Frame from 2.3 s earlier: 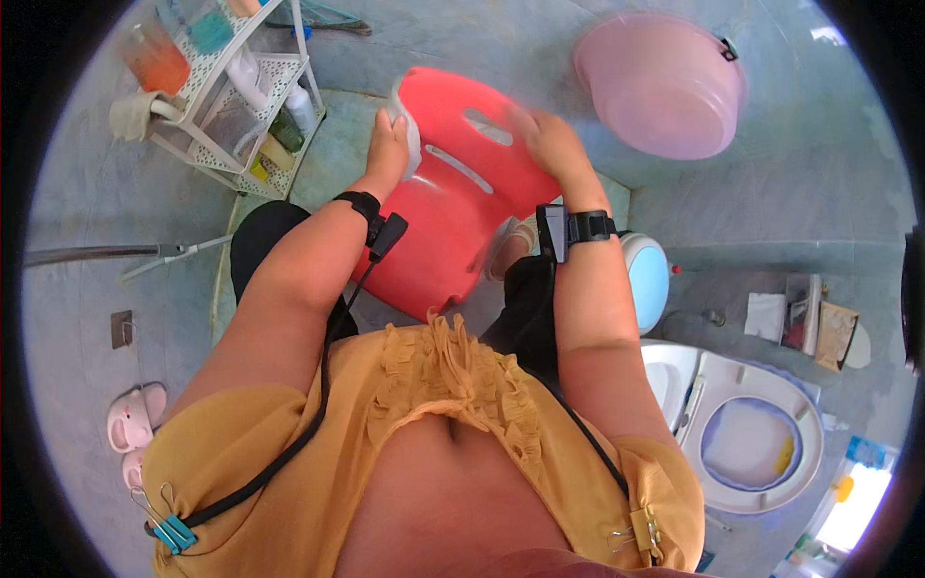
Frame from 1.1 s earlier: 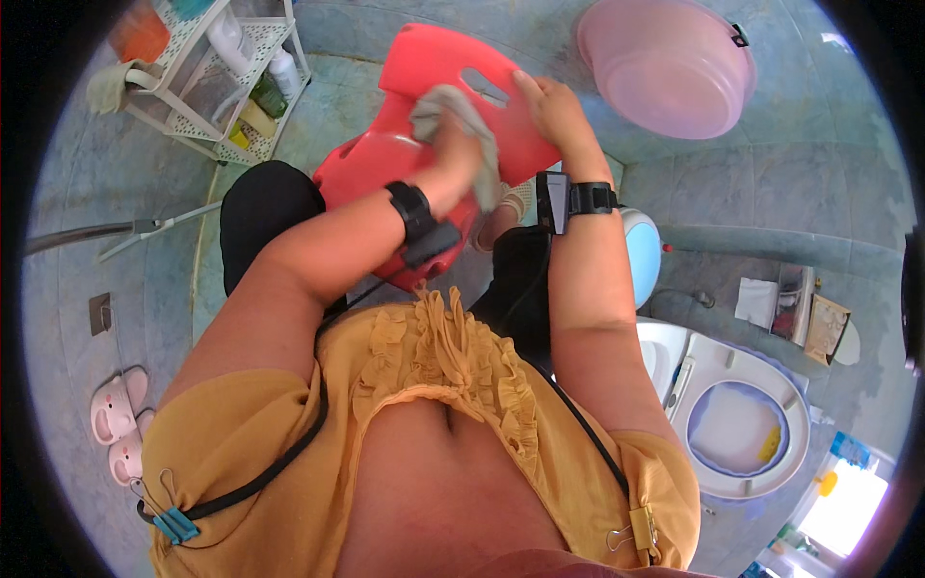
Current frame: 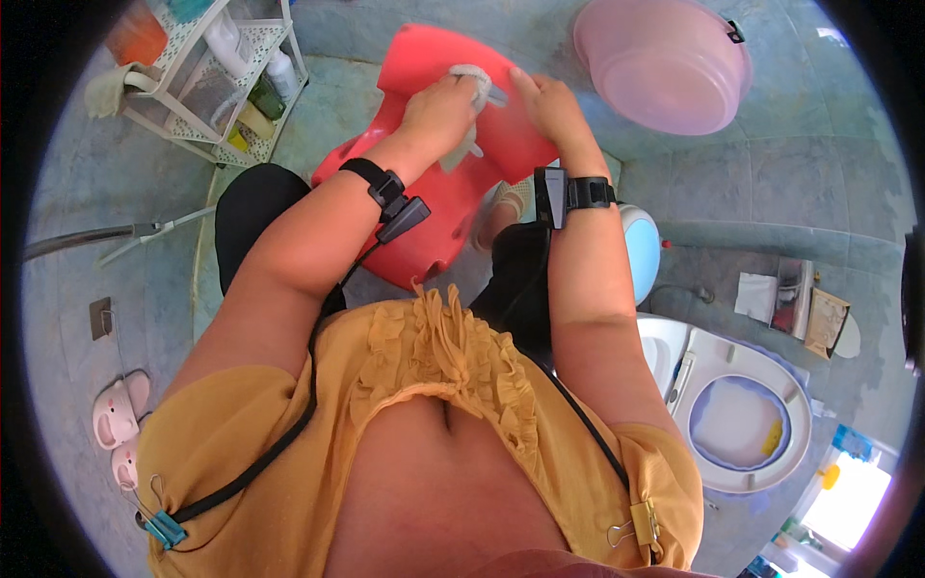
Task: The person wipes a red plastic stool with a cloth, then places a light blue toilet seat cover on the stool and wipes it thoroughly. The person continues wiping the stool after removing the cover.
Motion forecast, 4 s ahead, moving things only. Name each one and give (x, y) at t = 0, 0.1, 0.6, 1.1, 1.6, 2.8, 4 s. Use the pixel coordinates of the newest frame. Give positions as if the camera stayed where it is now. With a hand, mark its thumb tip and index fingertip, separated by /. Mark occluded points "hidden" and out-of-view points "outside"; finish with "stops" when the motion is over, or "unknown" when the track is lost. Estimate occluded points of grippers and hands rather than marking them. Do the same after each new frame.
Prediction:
pale grey wiping cloth: (467, 110) (476, 119) (454, 102) (479, 156) (492, 111) (480, 130) (411, 65)
left hand: (468, 106)/(467, 93) (480, 121)/(482, 105) (447, 101)/(458, 81) (488, 123)/(502, 105) (473, 75)/(492, 72) (462, 140)/(482, 112) (396, 34)/(391, 35)

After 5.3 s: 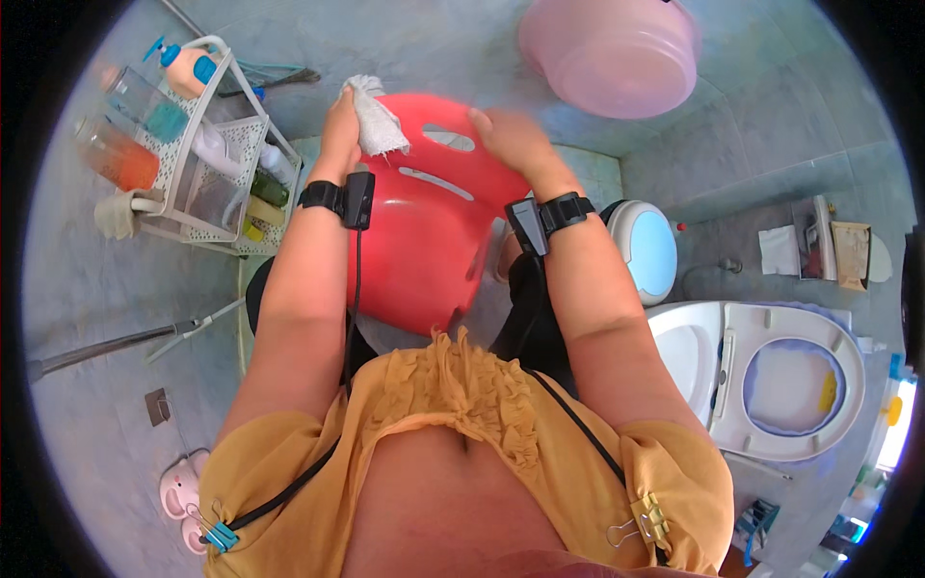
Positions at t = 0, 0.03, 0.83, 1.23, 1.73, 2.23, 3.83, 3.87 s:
red plastic stool with backrest: (428, 205) (426, 204) (440, 211) (434, 220) (431, 218) (433, 206) (349, 272) (349, 269)
pale grey wiping cloth: (376, 118) (372, 118) (513, 105) (441, 126) (507, 149) (503, 132) (298, 193) (297, 190)
left hand: (347, 88)/(364, 90) (343, 90)/(360, 91) (406, 83)/(396, 58) (414, 105)/(400, 93) (419, 105)/(404, 91) (421, 113)/(401, 88) (252, 157)/(254, 125) (253, 157)/(255, 125)
right hand: (469, 112)/(479, 124) (469, 113)/(479, 124) (530, 77)/(510, 70) (455, 145)/(458, 101) (507, 157)/(518, 128) (494, 145)/(506, 132) (290, 188)/(278, 199) (289, 184)/(278, 197)

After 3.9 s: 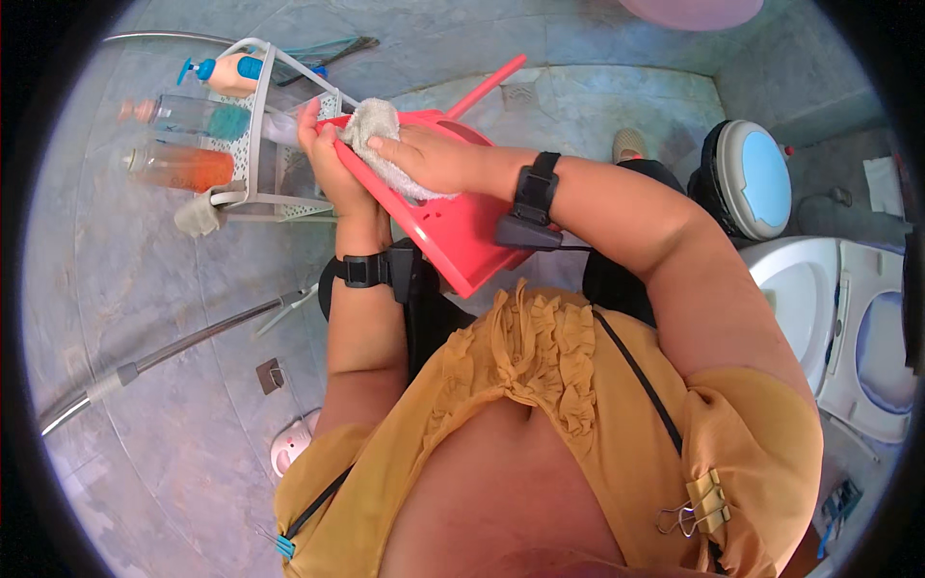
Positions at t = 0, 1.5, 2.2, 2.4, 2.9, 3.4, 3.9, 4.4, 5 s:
red plastic stool with backrest: (448, 212) (469, 203) (537, 128) (540, 110) (539, 118) (537, 106) (518, 90) (485, 86) (486, 70)
pale grey wiping cloth: (382, 146) (427, 151) outside outside (565, 17) outside outside outside outside
left hand: (326, 126)/(320, 97) (323, 112)/(352, 125) (421, 27)/(407, 63) (429, 6)/(410, 46) (431, 9)/(408, 47) (477, 45)/(418, 55) (409, 59)/(399, 52) (393, 41)/(395, 37) (398, 17)/(391, 19)
right hand: (370, 141)/(363, 157) (429, 157)/(418, 130) outside outside (573, 22)/(557, 5) (558, 29)/outside (562, 28)/outside (537, 6)/outside outside

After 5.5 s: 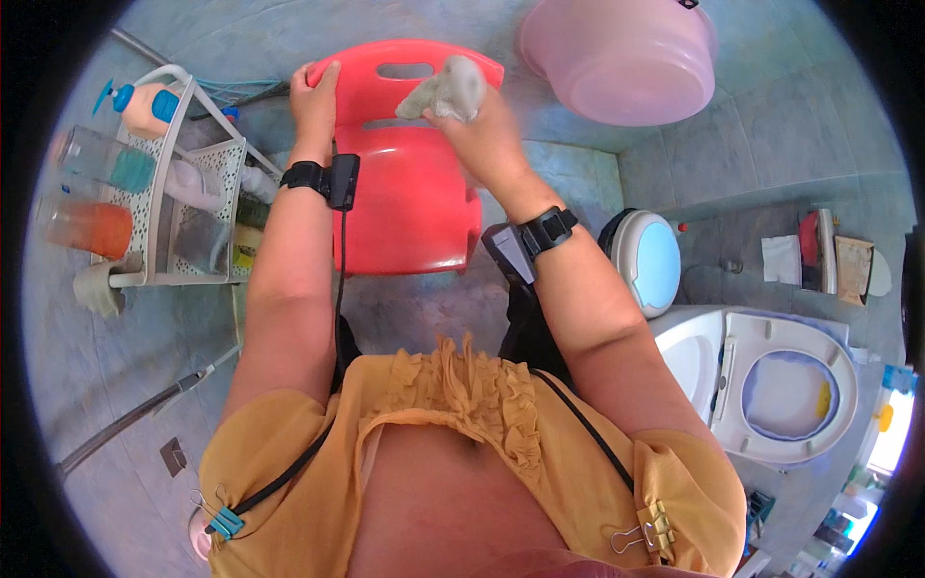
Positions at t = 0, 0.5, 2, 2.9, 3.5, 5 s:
pale grey wiping cloth: (449, 91) (432, 168) (405, 227) (385, 161) (406, 220) (397, 216)
left hand: (334, 63)/(316, 63) (342, 200)/(321, 200) (349, 197)/(336, 201) (351, 201)/(339, 206) (352, 195)/(335, 201) (355, 195)/(335, 200)
right hand: (431, 113)/(444, 89) (408, 164)/(429, 137) (417, 253)/(402, 226) (371, 178)/(367, 157) (417, 244)/(399, 225) (410, 236)/(389, 223)

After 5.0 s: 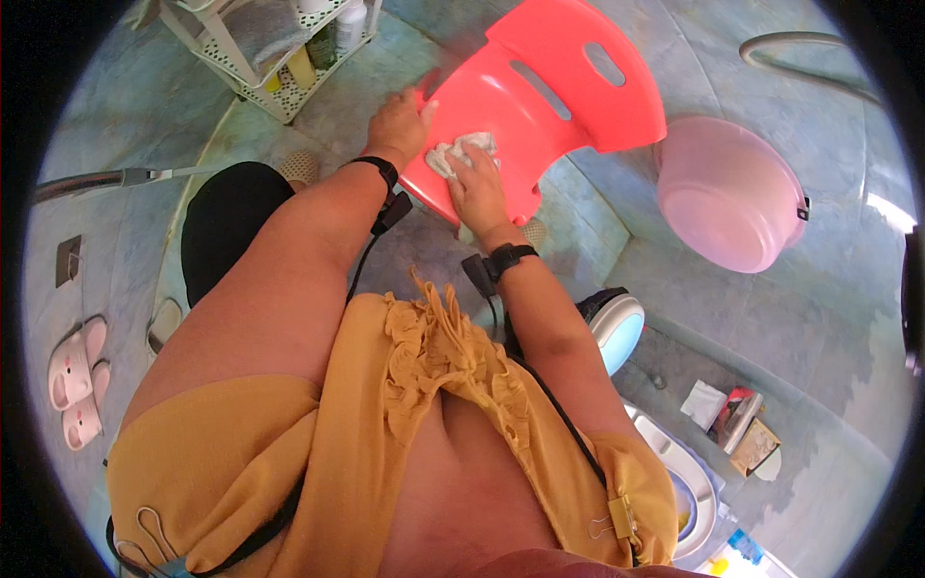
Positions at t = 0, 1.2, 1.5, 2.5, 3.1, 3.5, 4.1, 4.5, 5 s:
pale grey wiping cloth: (460, 155) (452, 99) (465, 123) (487, 158) (486, 127) (494, 110) (465, 158) (456, 145) (463, 115)
right hand: (455, 180)/(448, 155) (431, 109)/(432, 91) (457, 138)/(456, 116) (459, 180)/(477, 150) (463, 143)/(477, 117) (467, 124)/(482, 99) (458, 161)/(458, 157) (441, 152)/(462, 126) (447, 120)/(462, 96)

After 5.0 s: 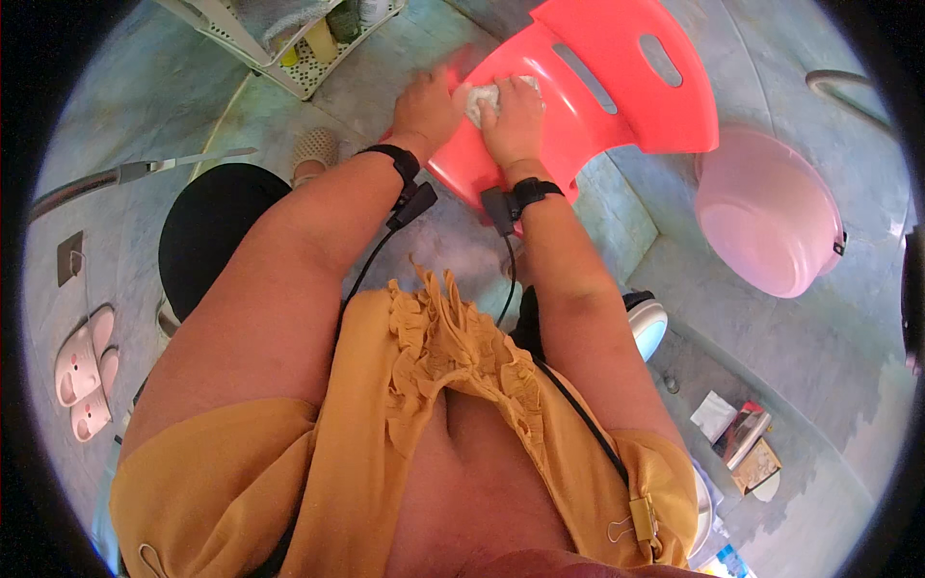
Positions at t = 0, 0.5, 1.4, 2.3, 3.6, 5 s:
red plastic stool with backrest: (567, 101) (566, 100) (554, 90) (545, 135) (550, 153) (565, 142)
pale grey wiping cloth: (499, 100) (504, 76) (506, 155) (432, 148) (471, 141) (524, 213)
left hand: (466, 87)/(443, 75) (468, 86)/(444, 76) (465, 87)/(438, 70) (463, 124)/(440, 95) (467, 150)/(489, 127) (546, 194)/(545, 179)
right hand: (481, 104)/(498, 79) (493, 79)/(515, 56) (485, 173)/(498, 139) (649, 184)/(640, 163) (683, 195)/(686, 166) (733, 228)/(733, 204)

